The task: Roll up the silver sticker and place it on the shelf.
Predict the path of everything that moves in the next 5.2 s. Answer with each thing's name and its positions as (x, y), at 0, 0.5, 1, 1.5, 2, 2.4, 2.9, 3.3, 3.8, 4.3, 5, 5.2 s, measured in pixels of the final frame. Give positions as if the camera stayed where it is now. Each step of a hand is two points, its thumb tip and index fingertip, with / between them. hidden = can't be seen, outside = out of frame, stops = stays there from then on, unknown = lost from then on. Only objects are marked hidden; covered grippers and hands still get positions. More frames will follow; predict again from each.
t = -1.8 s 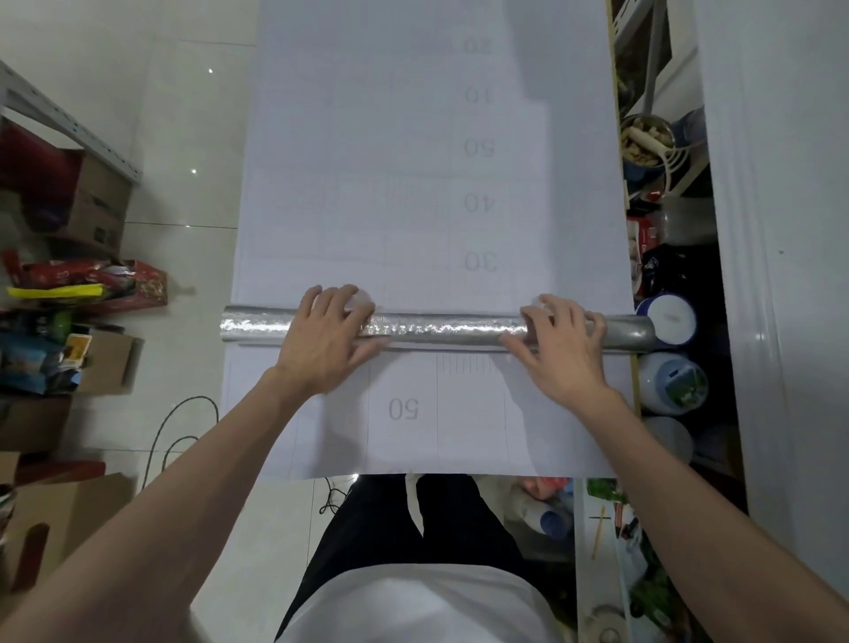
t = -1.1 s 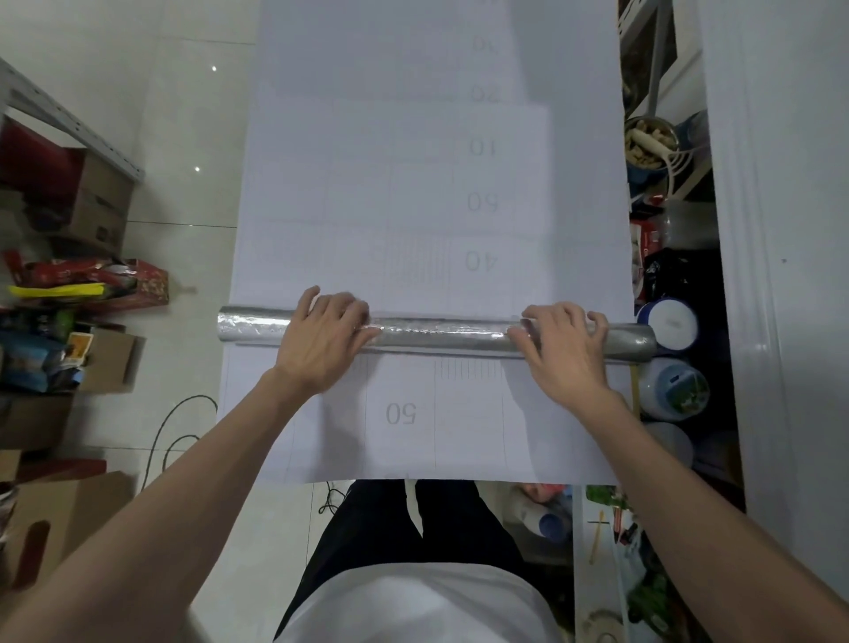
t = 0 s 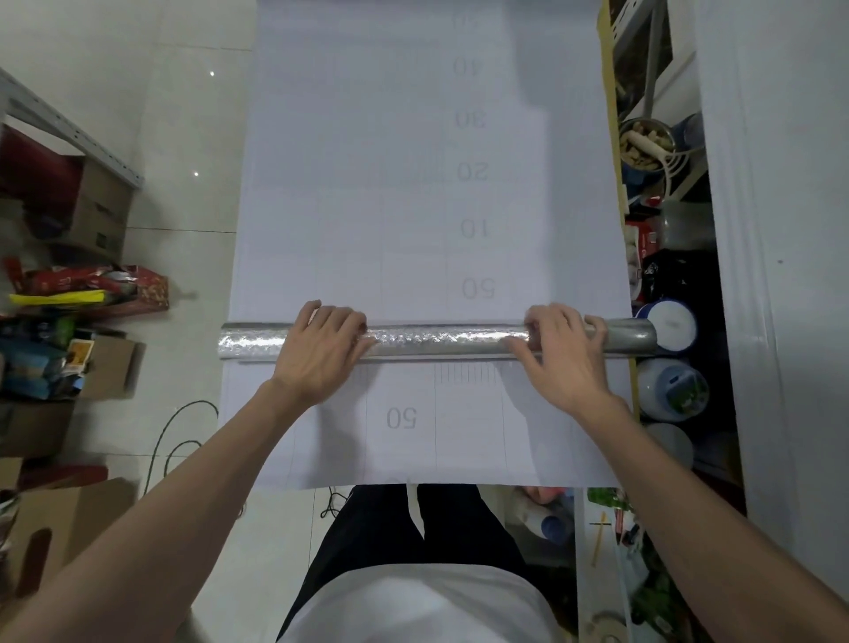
silver foil sticker roll: (436, 341) (434, 338) (432, 337) (433, 332) (434, 334) (433, 338) (439, 334) (434, 331) (438, 323) (439, 316) (437, 289) (436, 306)
left hand: (376, 338)/(353, 326) (383, 358)/(353, 321) (377, 350)/(348, 320) (373, 341)/(350, 317) (373, 351)/(348, 312) (373, 354)/(344, 320) (364, 334)/(342, 318) (365, 335)/(345, 306) (364, 343)/(337, 308) (356, 320)/(335, 306) (325, 313)/(323, 288) (308, 327)/(311, 297)
right hand: (509, 336)/(531, 325) (501, 358)/(523, 322) (501, 345)/(527, 322) (507, 339)/(528, 322) (497, 350)/(534, 313) (500, 349)/(529, 318) (506, 335)/(527, 317) (500, 339)/(526, 314) (503, 341)/(531, 303) (515, 320)/(529, 298) (526, 304)/(534, 277) (531, 319)/(536, 293)

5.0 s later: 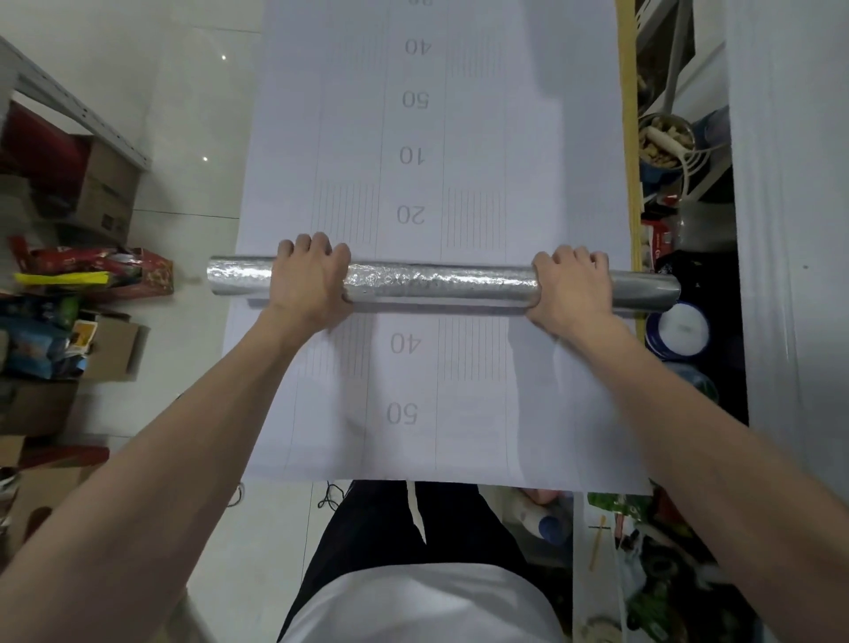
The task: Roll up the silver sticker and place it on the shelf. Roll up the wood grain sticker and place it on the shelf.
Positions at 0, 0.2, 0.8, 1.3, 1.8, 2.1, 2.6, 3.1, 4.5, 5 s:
silver foil sticker roll: (443, 282) (441, 300) (429, 507) outside outside outside outside outside hidden hidden
left hand: (328, 303)/(327, 277) (310, 317)/(313, 287) (242, 506)/(269, 456) outside outside outside outside outside (279, 609)/(278, 570) (367, 507)/(361, 459)
right hand: (534, 301)/(544, 274) (539, 317)/(545, 291) (557, 549)/(563, 512) outside outside outside outside outside outside/(455, 632) (497, 510)/(507, 479)

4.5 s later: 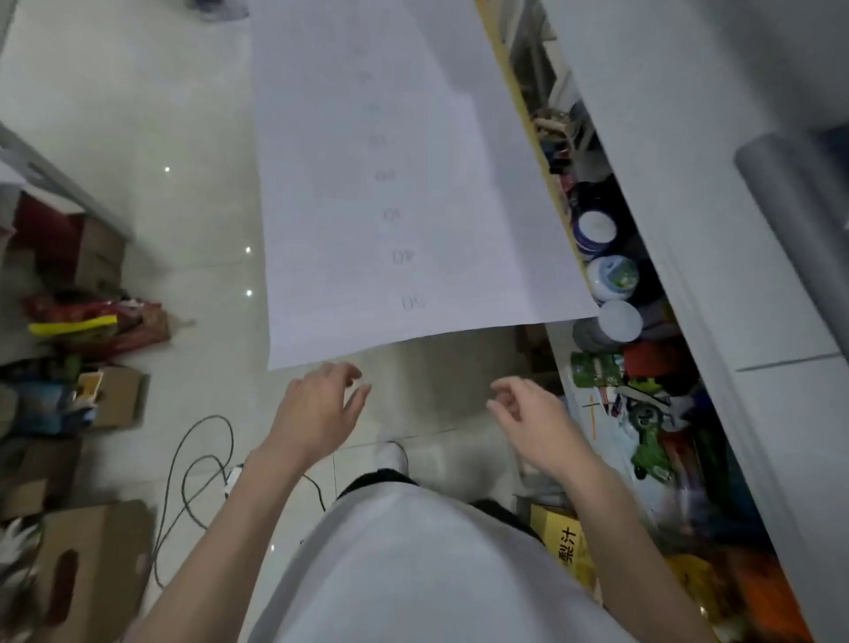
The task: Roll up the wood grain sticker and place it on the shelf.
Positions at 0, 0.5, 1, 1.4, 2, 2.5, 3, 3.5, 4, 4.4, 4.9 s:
white and brown tile-pattern sticker sheet: (398, 143) (398, 143) (408, 183) (412, 223) (421, 253) (428, 292) (427, 281) (426, 274) stops
left hand: (366, 385)/(356, 377) (407, 352)/(393, 325) (394, 304)/(395, 308) (390, 302)/(381, 291) (379, 289)/(368, 287) (369, 268)/(360, 268) (376, 256)/(365, 255) (381, 258)/(363, 250) (382, 249)/(362, 250) stops
right hand: (490, 401)/(491, 387) (500, 331)/(502, 316) (506, 289)/(502, 294) (494, 270)/(491, 272) (494, 261)/(494, 260) (490, 249)/(495, 245) (491, 237)/(496, 234) (489, 242)/(495, 227) (490, 235)/(499, 226) stops

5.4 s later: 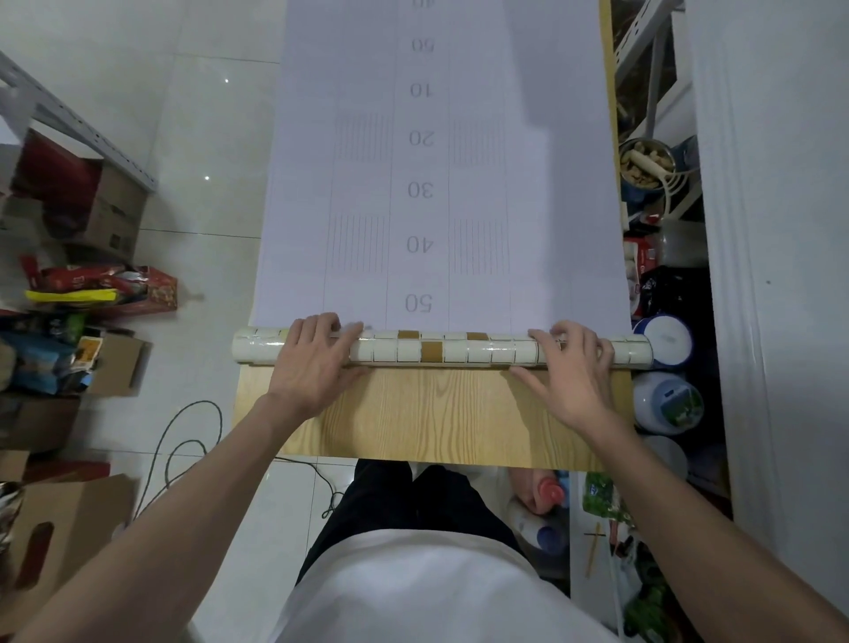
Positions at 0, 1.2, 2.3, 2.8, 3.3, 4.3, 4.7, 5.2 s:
white and brown tile-pattern sticker sheet: (442, 349) (445, 351) (443, 344) (446, 345) (445, 341) (451, 336) (452, 340) (459, 339)
left hand: (366, 367)/(351, 329) (371, 356)/(348, 329) (372, 352)/(346, 319) (370, 345)/(345, 327) (375, 347)/(350, 320) (369, 340)/(350, 314) (367, 348)/(352, 318) (367, 340)/(358, 330)
right hand: (517, 364)/(538, 335) (517, 359)/(542, 332) (518, 356)/(546, 328) (520, 345)/(542, 326) (515, 345)/(539, 330) (523, 335)/(546, 320) (518, 350)/(553, 321) (531, 337)/(557, 318)

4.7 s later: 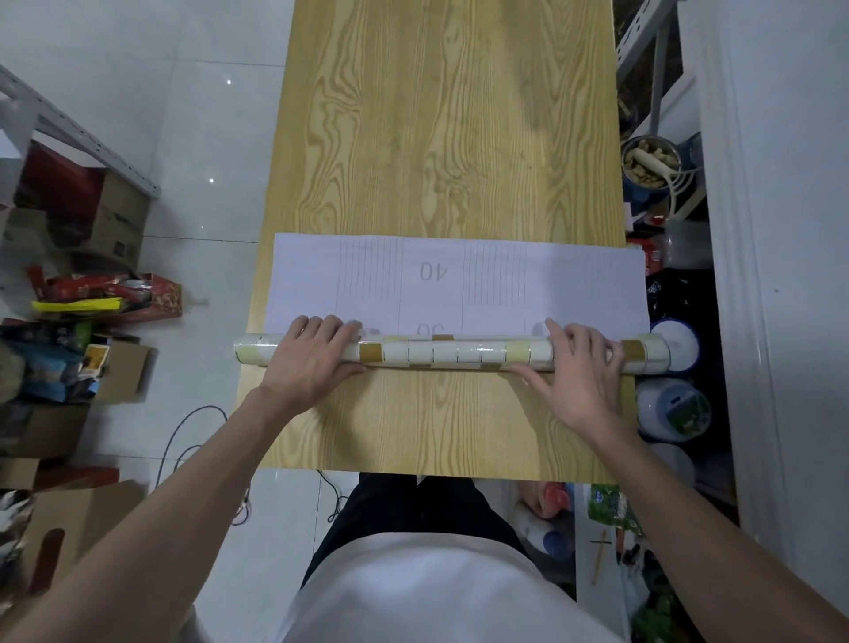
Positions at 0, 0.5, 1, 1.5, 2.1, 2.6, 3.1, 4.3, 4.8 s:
white and brown tile-pattern sticker sheet: (451, 351) (458, 351) (458, 340) (453, 338) (455, 326) (442, 333) (388, 428) outside outside
left hand: (364, 361)/(349, 330) (363, 353)/(355, 342) (380, 357)/(352, 327) (377, 346)/(350, 321) (366, 347)/(363, 309) (337, 361)/(331, 334) (224, 429)/(229, 392) outside outside
right hand: (517, 362)/(554, 331) (531, 349)/(558, 328) (527, 337)/(553, 329) (527, 336)/(543, 317) (538, 344)/(538, 306) (535, 355)/(538, 315) (538, 467)/(556, 428) outside outside

